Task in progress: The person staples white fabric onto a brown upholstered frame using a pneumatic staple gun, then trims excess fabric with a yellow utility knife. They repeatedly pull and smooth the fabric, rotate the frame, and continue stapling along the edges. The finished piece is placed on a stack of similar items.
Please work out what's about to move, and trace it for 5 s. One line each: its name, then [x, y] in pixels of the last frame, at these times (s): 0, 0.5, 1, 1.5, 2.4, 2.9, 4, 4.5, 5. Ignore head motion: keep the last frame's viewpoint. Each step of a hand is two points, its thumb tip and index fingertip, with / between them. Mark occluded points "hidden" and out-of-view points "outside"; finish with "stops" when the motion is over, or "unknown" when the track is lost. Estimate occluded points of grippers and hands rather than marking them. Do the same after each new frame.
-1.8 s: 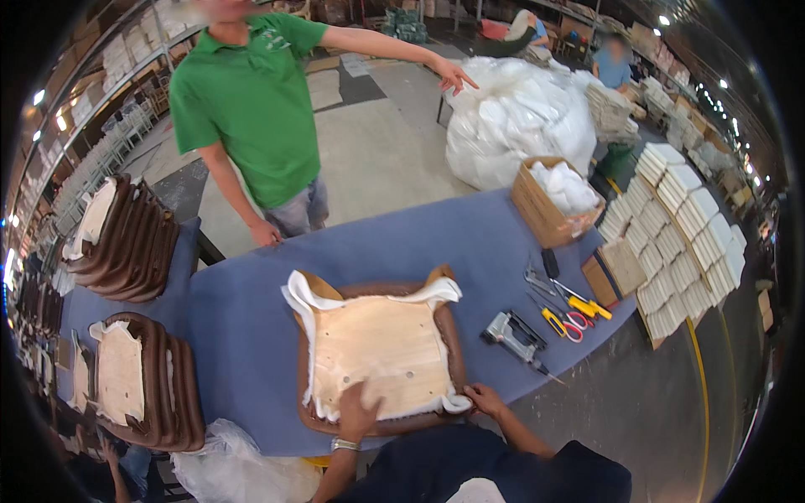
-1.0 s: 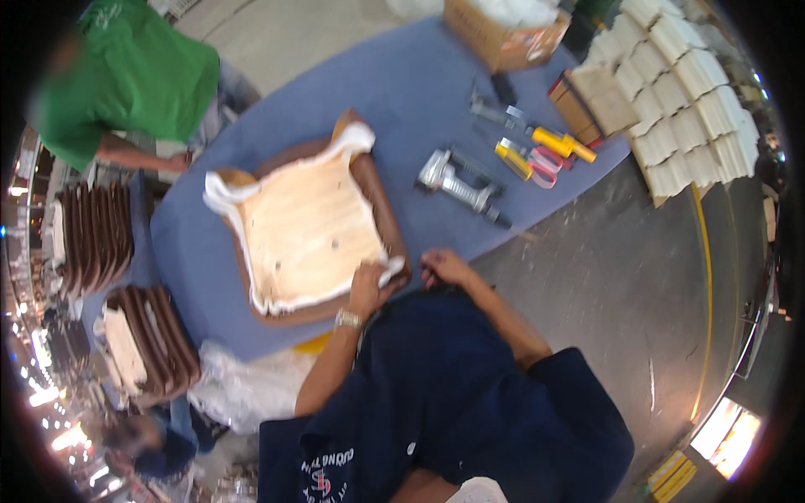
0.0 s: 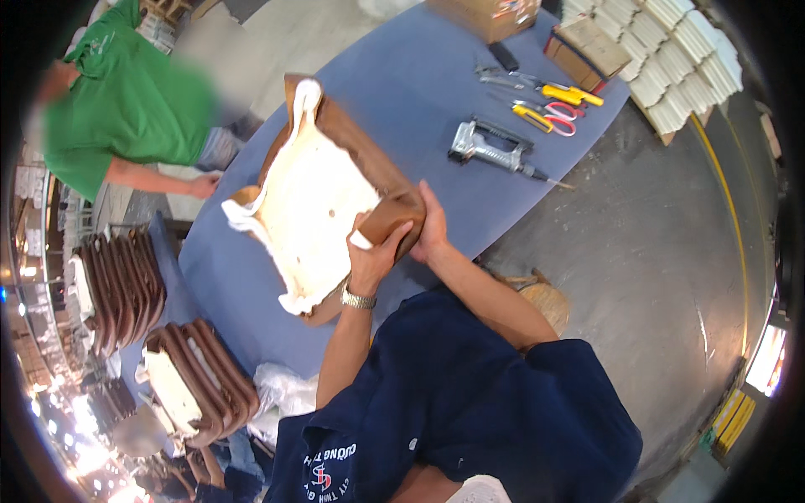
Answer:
brown upholstered seat cushion with plywood base: [322, 201] [334, 231] [336, 232] [338, 233] [334, 234] [334, 239] [329, 235] [338, 238] [337, 237]
silver pneumatic staple gun: [491, 147] [491, 147] [478, 144] [477, 264] [456, 271] [454, 272] [480, 283] [488, 286] [478, 285]
left hand: [411, 228]/[387, 214] [428, 267]/[418, 256] [424, 264]/[409, 257] [423, 254]/[409, 244] [426, 253]/[416, 252] [428, 254]/[420, 250] [435, 250]/[414, 241] [417, 285]/[408, 278] [424, 267]/[407, 257]
right hand: [425, 181]/[391, 186] [477, 190]/[481, 167] [484, 160]/[479, 136] [475, 281]/[480, 265] [455, 288]/[463, 272] [459, 291]/[465, 276] [481, 290]/[486, 276] [488, 295]/[484, 279] [482, 297]/[475, 278]

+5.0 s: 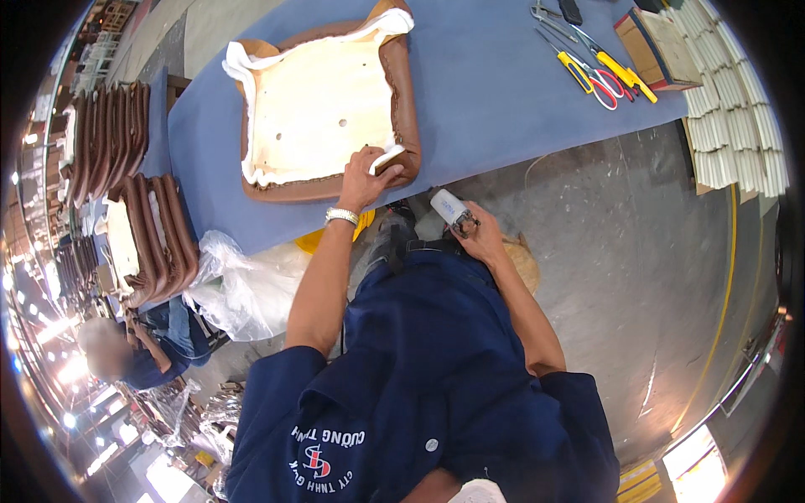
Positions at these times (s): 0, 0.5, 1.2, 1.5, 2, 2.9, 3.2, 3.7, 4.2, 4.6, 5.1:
brown upholstered seat cushion with plywood base: [322, 111] [322, 111] [324, 119] [325, 121] [321, 112] [322, 118] [320, 122] [324, 133] [323, 136] [318, 122] [324, 119]
silver pneumatic staple gun: [452, 210] [442, 203] [423, 196] [420, 193] [427, 206] [440, 219] [430, 221] [423, 217] [416, 210] [413, 196] [515, 94]
left hand: [402, 171]/[389, 156] [401, 167]/[385, 164] [402, 166]/[386, 159] [402, 171]/[387, 164] [380, 182]/[381, 166] [396, 181]/[384, 172] [396, 174]/[385, 172] [405, 171]/[389, 170] [406, 173]/[390, 175] [393, 168]/[389, 162] [406, 185]/[374, 190]
right hand: [452, 227]/[453, 205] [441, 224]/[441, 199] [422, 218]/[429, 196] [421, 217]/[425, 192] [435, 222]/[429, 196] [440, 231]/[441, 209] [428, 236]/[433, 213] [419, 231]/[430, 211] [417, 228]/[429, 205] [417, 215]/[426, 193] [508, 116]/[512, 91]

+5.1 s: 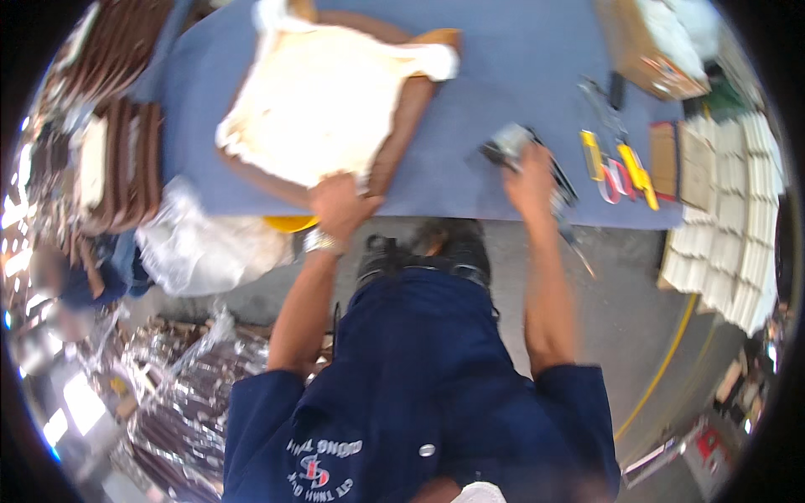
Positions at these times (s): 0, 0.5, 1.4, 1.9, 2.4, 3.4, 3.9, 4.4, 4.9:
brown upholstered seat cushion with plywood base: [324, 106] [332, 108] [320, 136] [322, 139] [325, 142] [320, 126] [317, 146] [311, 139] [309, 145]
silver pneumatic staple gun: [523, 153] [511, 131] [511, 131] [511, 131] [511, 131] [511, 131] [511, 131] [499, 120] [449, 214]
yellow-handled screwdriver: [591, 151] [595, 148] [400, 238] [384, 225] [397, 225] [396, 234] [528, 215] [572, 154] [572, 154]
left hand: [381, 200]/[349, 193] [354, 213]/[346, 196] [350, 193]/[341, 188] [353, 199]/[347, 193] [356, 202]/[351, 201] [340, 187]/[340, 154] [345, 196]/[333, 165] [359, 199]/[350, 188] [359, 185]/[350, 177]
right hand: [507, 169]/[522, 146] [593, 168]/[605, 154] [429, 239]/[410, 219] [432, 239]/[405, 212] [424, 238]/[417, 212] [402, 229]/[384, 216] [533, 218]/[535, 198] [522, 134]/[524, 110] [470, 198]/[480, 185]

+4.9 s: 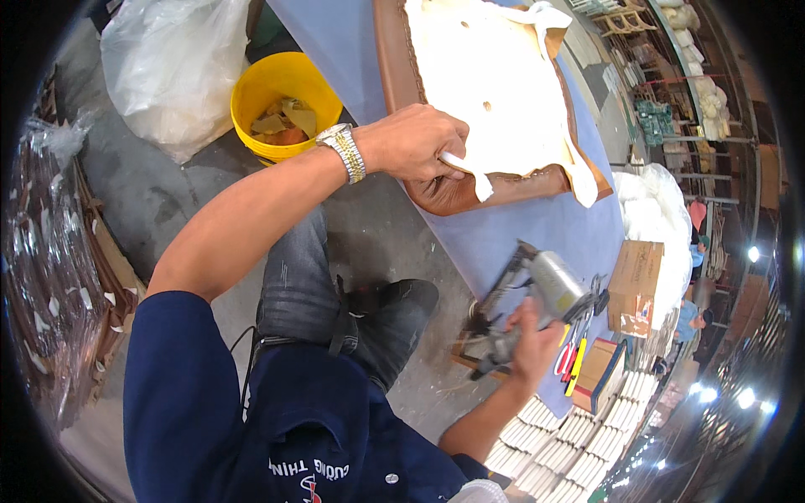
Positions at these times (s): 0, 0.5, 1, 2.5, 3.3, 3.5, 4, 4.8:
silver pneumatic staple gun: [538, 297] [448, 255] [454, 240] [429, 298] [443, 254] [445, 240] [455, 237] [454, 264]
left hand: [455, 177]/[450, 161] [461, 181]/[457, 167] [458, 179]/[452, 167] [433, 184]/[423, 156] [455, 185]/[438, 166] [456, 180]/[447, 161] [460, 178]/[446, 164] [446, 158]/[446, 151]
right hand: [525, 297]/[530, 293] [419, 272]/[439, 252] [424, 268]/[448, 252] [395, 307]/[404, 293] [405, 272]/[427, 253] [416, 257]/[435, 239] [427, 264]/[449, 243] [416, 282]/[420, 271]

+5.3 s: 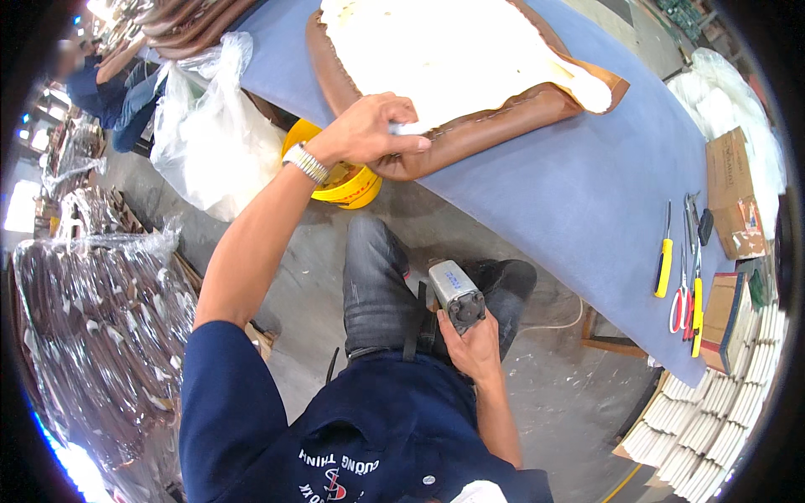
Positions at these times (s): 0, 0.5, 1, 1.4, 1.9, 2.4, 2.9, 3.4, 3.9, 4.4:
brown upholstered seat cushion with plywood base: [443, 60] [433, 65] [431, 64] [433, 67] [434, 72] [434, 76] [443, 87] [438, 75] [433, 71] [429, 79]
silver pneumatic staple gun: [455, 294] [469, 242] [482, 269] [481, 251] [470, 234] [479, 239] [481, 231] [478, 279] [480, 236] [477, 225]
left hand: [429, 149]/[408, 128] [428, 162]/[413, 142] [444, 159]/[416, 152] [434, 165]/[419, 143] [443, 160]/[427, 145] [440, 158]/[427, 153] [431, 164]/[419, 158] [430, 155]/[407, 135] [434, 155]/[408, 143] [432, 161]/[410, 153]
right hand: [439, 313]/[453, 292] [434, 268]/[446, 247] [450, 294]/[460, 276] [448, 275]/[463, 246] [435, 262]/[442, 239] [441, 270]/[461, 234] [454, 259]/[454, 238] [454, 302]/[466, 281] [445, 267]/[453, 248] [445, 265]/[460, 225]

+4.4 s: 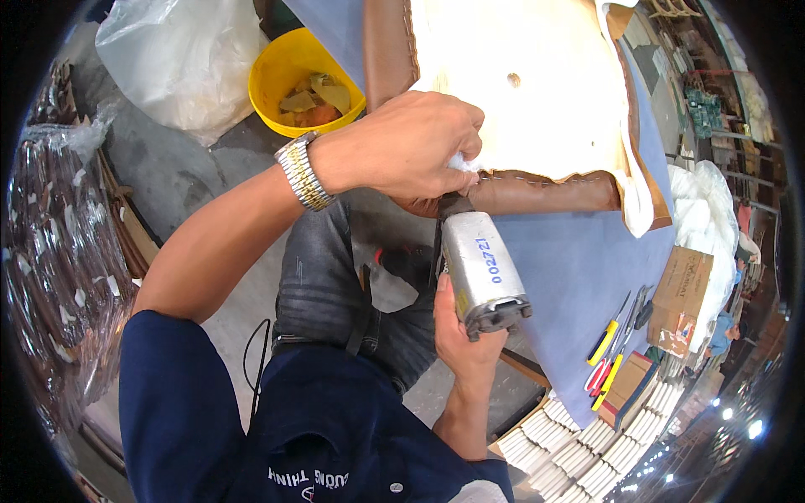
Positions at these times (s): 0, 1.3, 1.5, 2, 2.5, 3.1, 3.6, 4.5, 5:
brown upholstered seat cushion with plywood base: [511, 83] [510, 79] [507, 80] [510, 80] [514, 77] [509, 70] [533, 73] [553, 72] [569, 76]
silver pneumatic staple gun: [481, 267] [485, 268] [482, 265] [493, 247] [511, 259] [507, 245] [613, 276] [616, 295] [616, 295]
left hand: [470, 182]/[446, 157] [468, 166]/[440, 142] [466, 167]/[439, 145] [459, 161]/[441, 141] [467, 159]/[449, 145] [465, 152]/[445, 138] [387, 171]/[380, 135] [333, 140]/[339, 122] [415, 137]/[481, 97]
right hand: [430, 295]/[462, 259] [436, 282]/[462, 256] [440, 285]/[468, 251] [446, 268]/[465, 248] [471, 271]/[490, 241] [468, 263]/[476, 250] [600, 276]/[621, 269] [612, 147]/[597, 145] [585, 193]/[575, 194]

